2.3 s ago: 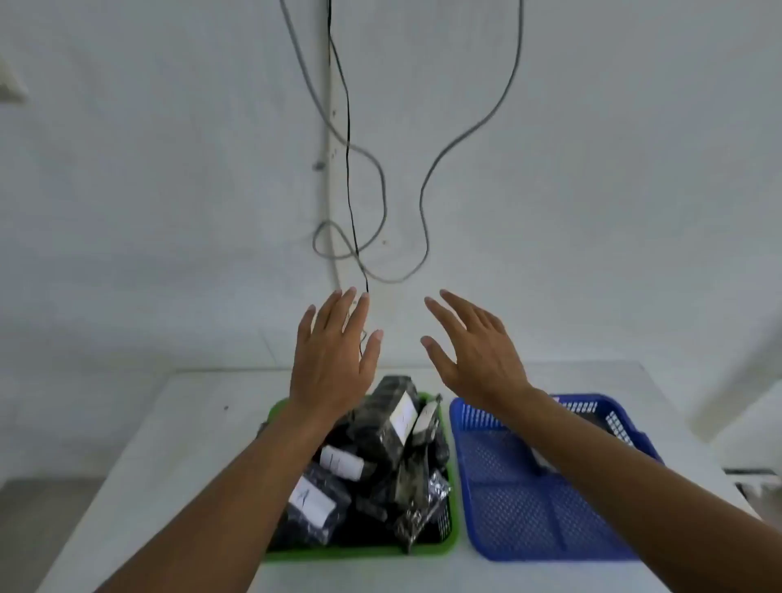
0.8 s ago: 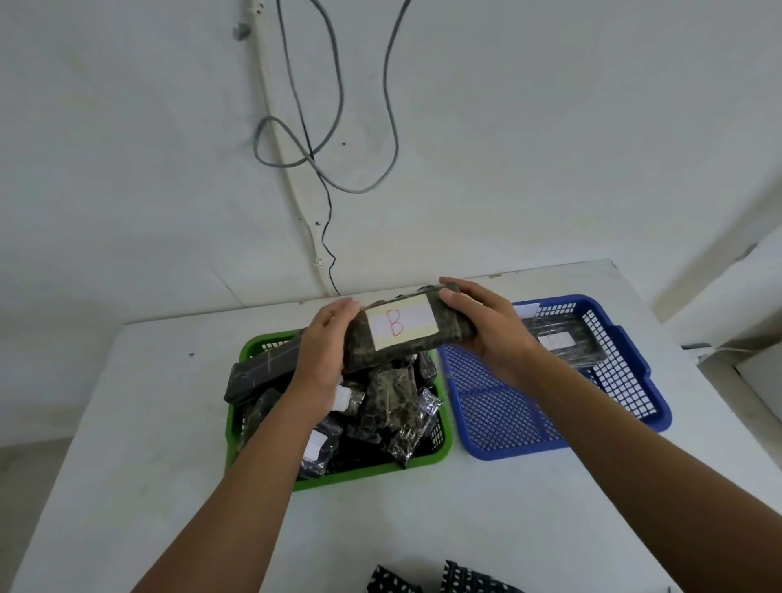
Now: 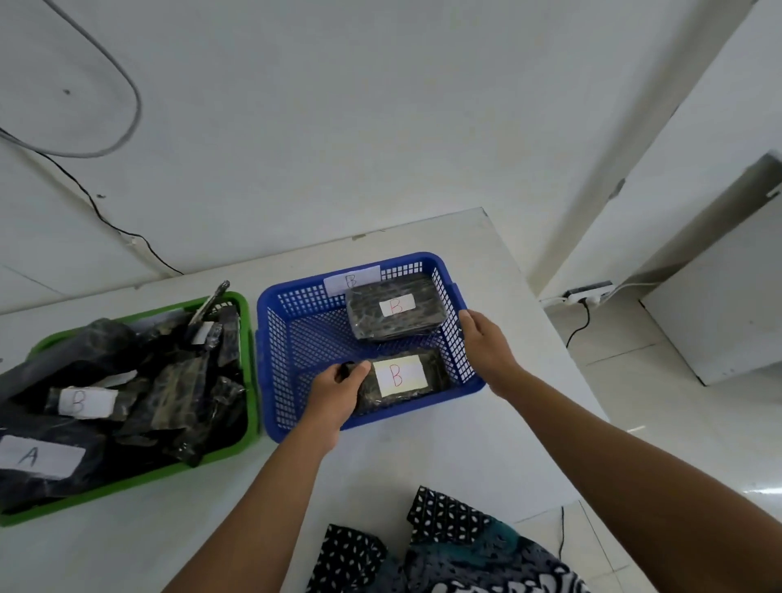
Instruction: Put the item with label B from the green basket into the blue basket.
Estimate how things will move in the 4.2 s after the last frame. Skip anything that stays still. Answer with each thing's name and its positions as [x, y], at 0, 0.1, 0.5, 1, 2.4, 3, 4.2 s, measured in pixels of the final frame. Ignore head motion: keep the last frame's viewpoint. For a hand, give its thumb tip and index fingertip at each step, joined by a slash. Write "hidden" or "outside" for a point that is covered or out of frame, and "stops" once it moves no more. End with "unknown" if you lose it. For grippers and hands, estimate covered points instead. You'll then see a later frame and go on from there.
black wrapped block with pale-edged red B label: [401, 375] [408, 372] [418, 368] stops
long black box with red B label: [67, 357] [67, 357] [67, 357] [67, 357] [67, 350] [123, 270] [320, 339]
left hand: [366, 360]/[366, 368] [375, 357]/[375, 364] [386, 358]/[385, 368] [262, 325]/[248, 313] outside [16, 280]/[65, 307] [267, 373]/[249, 346]
right hand: [465, 312]/[456, 318] [466, 312]/[453, 322] [466, 317]/[454, 336] [387, 281]/[394, 260] [34, 320]/[55, 334] [107, 225]/[141, 237] [323, 322]/[329, 295]

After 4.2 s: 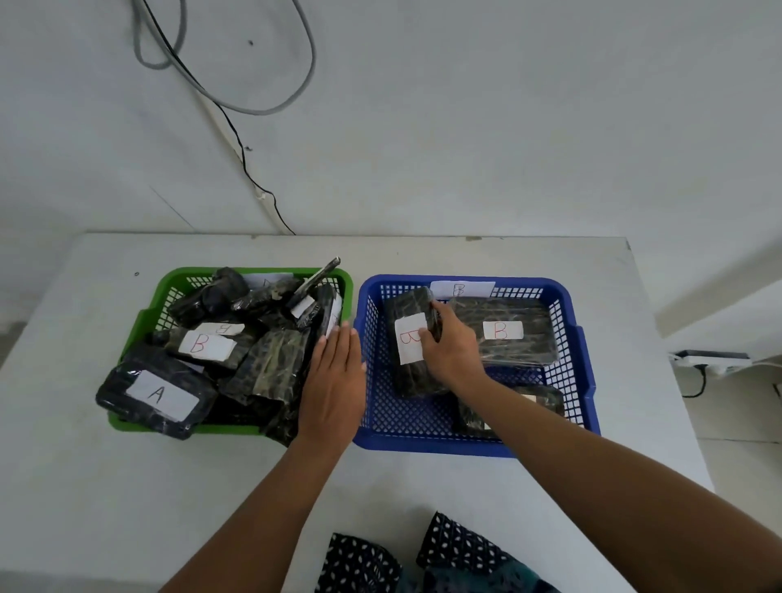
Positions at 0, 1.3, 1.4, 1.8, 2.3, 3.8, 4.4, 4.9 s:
dark packet with yellow B label: [271, 364] [271, 364] [271, 364] [254, 353] [328, 321] [481, 403] [521, 415] [523, 413]
left hand: [357, 364]/[347, 331] [279, 355]/[274, 328] [260, 368]/[255, 341] [225, 356]/[236, 333] [297, 332]/[300, 319] [398, 385]/[408, 360] [457, 444]/[431, 441] [402, 395]/[395, 379]
right hand: [424, 328]/[435, 299] [315, 372]/[310, 337] [295, 397]/[279, 352] [271, 369]/[266, 339] [356, 308]/[359, 302] [502, 397]/[501, 371] [498, 415]/[509, 371] [477, 388]/[490, 351]

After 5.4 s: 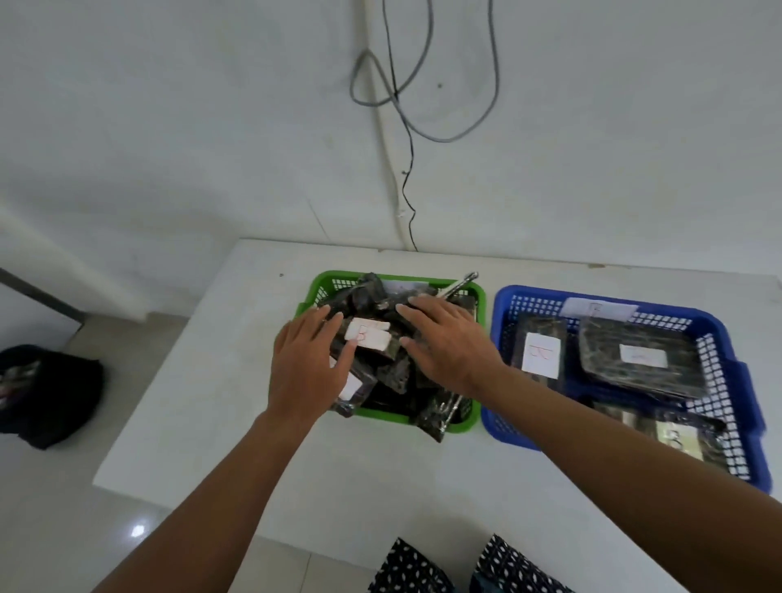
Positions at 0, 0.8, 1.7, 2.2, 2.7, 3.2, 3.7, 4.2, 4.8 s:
small dark packet with red B label: [370, 339] [484, 313] [543, 422] [528, 427] stops
thin flat packet with red B label: [456, 286] [456, 286] [456, 286] [456, 286] [456, 286] [456, 286] [445, 301] [449, 300] [483, 274]
left hand: [347, 342]/[334, 318] [423, 322]/[415, 296] [494, 352]/[488, 319] [498, 353]/[487, 321] [481, 325]/[479, 311] [407, 289]/[402, 278] [407, 299]/[404, 284] [409, 299]/[404, 286] [465, 270]/[458, 251]
right hand: [405, 339]/[403, 305] [483, 335]/[488, 298] [551, 437]/[542, 409] [550, 423]/[536, 413] [556, 386]/[561, 363] [453, 284]/[457, 265] [451, 289]/[463, 291] [463, 301]/[465, 302] [499, 274]/[505, 255]

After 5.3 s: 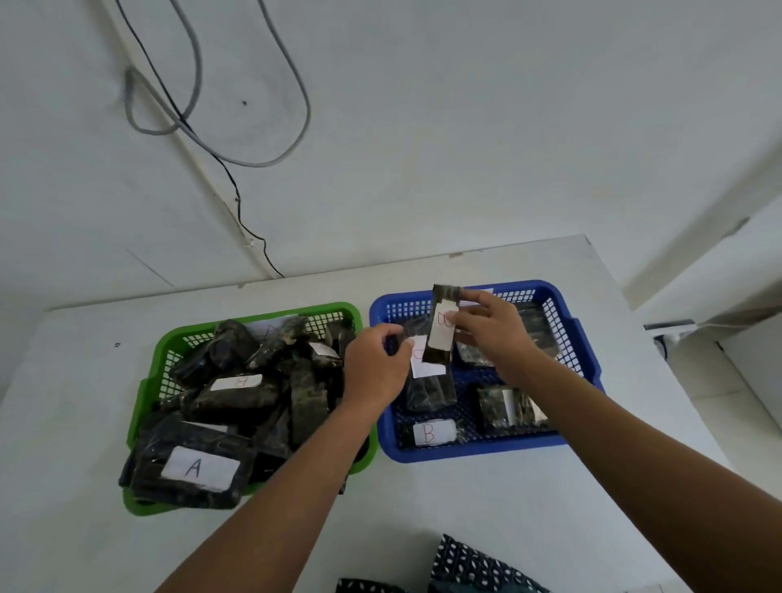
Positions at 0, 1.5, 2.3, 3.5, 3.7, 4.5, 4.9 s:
thin flat packet with red B label: [442, 324] [432, 431] hidden [433, 435] [433, 435] hidden hidden
slim olive-black bar with red B label: [308, 403] [308, 403] [308, 403] [458, 373] [457, 409] [432, 426] [430, 425]
left hand: [408, 339]/[400, 329] [388, 404]/[378, 369] [260, 416]/[246, 391] [395, 372]/[379, 347] [389, 386]/[373, 353] [382, 408]/[374, 373] [383, 412]/[375, 377]
right hand: [447, 315]/[450, 300] [443, 405]/[438, 398] [310, 443]/[295, 399] [473, 374]/[473, 359] [469, 406]/[468, 392] [449, 415]/[439, 404] [446, 416]/[440, 408]

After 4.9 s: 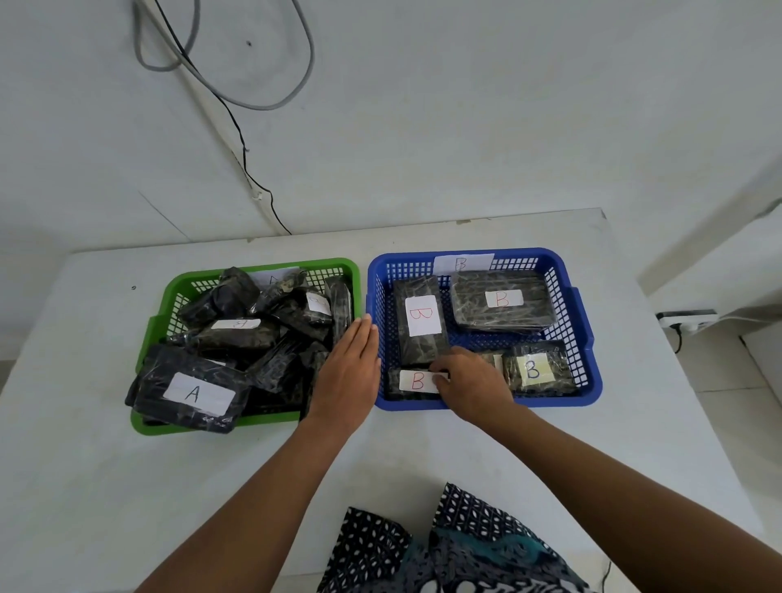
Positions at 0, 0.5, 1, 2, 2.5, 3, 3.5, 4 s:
square black packet with red B label: [279, 291] [279, 291] [266, 298] [334, 274] [471, 318] [517, 289] [521, 286] [525, 291]
left hand: [373, 364]/[368, 330] [319, 321]/[307, 291] [251, 308]/[239, 282] [309, 271]/[312, 256] [390, 274]/[379, 261] [437, 258]/[430, 239] [442, 256]/[439, 260] [375, 273]/[370, 257]
right hand: [434, 373]/[430, 366] [372, 318]/[367, 298] [282, 301]/[266, 279] [358, 247]/[372, 233] [475, 310]/[484, 297] [527, 276]/[545, 265] [496, 302]/[505, 280] [451, 289]/[458, 267]

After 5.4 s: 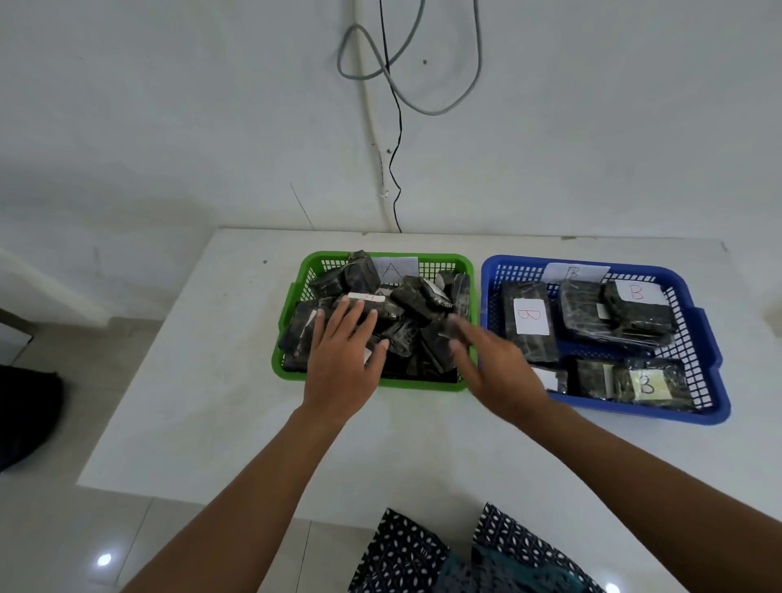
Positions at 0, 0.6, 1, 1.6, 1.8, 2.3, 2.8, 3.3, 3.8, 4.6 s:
shiny black bar with red B label: [453, 330] [534, 315] [572, 354] [534, 370] stops
short black bar with red B label: hidden hidden [435, 334] [435, 334] [435, 334] [435, 334] [421, 305] [467, 286] [594, 345] [525, 347]
left hand: [382, 340]/[371, 311] [490, 317]/[493, 307] [498, 342]/[476, 311] [486, 365]/[463, 331] [486, 364]/[464, 332] [387, 344]/[375, 320] [378, 326]/[369, 304] [438, 287]/[439, 279] [526, 316]/[522, 303] [488, 332]/[480, 303]
right hand: [451, 342]/[449, 316] [561, 302]/[558, 289] [586, 354]/[593, 345] [547, 372]/[534, 352] [543, 360]/[537, 337] [427, 346]/[418, 314] [423, 294]/[422, 276] [503, 269]/[496, 263] [625, 341]/[627, 336] [554, 341]/[543, 332]

